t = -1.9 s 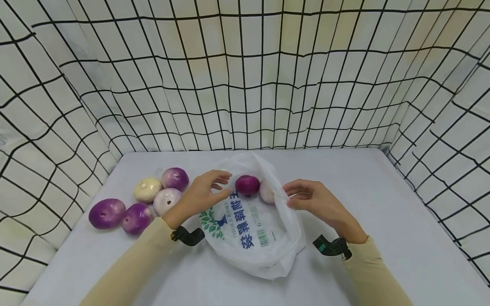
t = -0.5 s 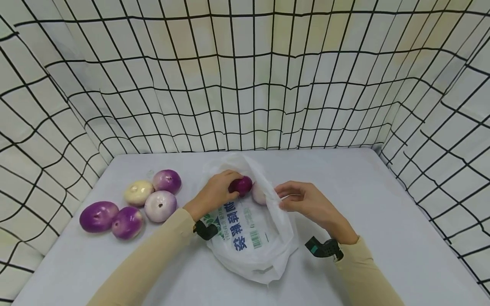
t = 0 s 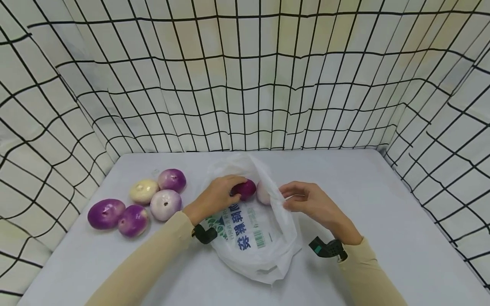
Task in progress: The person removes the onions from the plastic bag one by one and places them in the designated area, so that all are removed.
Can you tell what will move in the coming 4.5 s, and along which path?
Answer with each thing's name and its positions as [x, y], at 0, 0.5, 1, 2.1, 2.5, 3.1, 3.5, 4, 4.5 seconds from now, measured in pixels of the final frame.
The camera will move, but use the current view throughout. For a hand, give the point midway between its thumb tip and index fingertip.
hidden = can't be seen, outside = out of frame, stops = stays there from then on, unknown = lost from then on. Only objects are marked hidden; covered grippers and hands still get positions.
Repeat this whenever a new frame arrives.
small dark purple onion: [244, 189] [236, 192] [224, 191] [189, 180] [187, 181] [191, 182] [192, 184] [193, 184] [193, 188]
left hand: [235, 187] [226, 190] [212, 191] [174, 183] [173, 182] [179, 182] stops

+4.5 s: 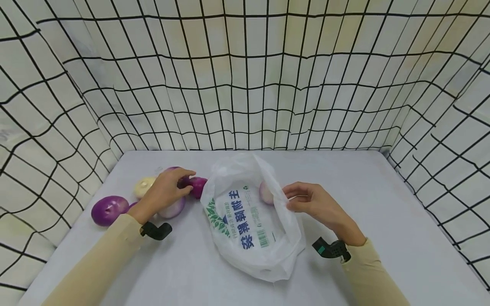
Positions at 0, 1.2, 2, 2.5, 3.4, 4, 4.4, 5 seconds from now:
pale pink onion: [267, 193] [267, 193] [267, 193] [267, 193] [268, 191] [263, 194] [257, 193] [240, 191]
left hand: [185, 180] [216, 175] [249, 185] [256, 188] [263, 190] [255, 191] [246, 191] [227, 191]

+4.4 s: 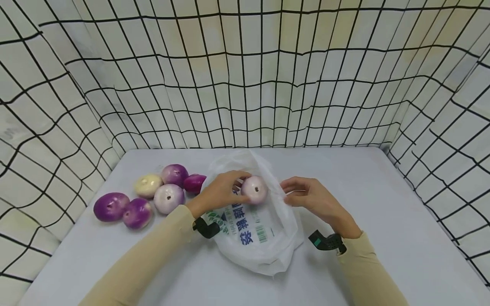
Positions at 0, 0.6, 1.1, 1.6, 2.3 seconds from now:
pale pink onion: [254, 190] [236, 188] [216, 182] [195, 179] [185, 195]
left hand: [243, 188] [224, 187] [204, 182] [183, 180] [174, 195]

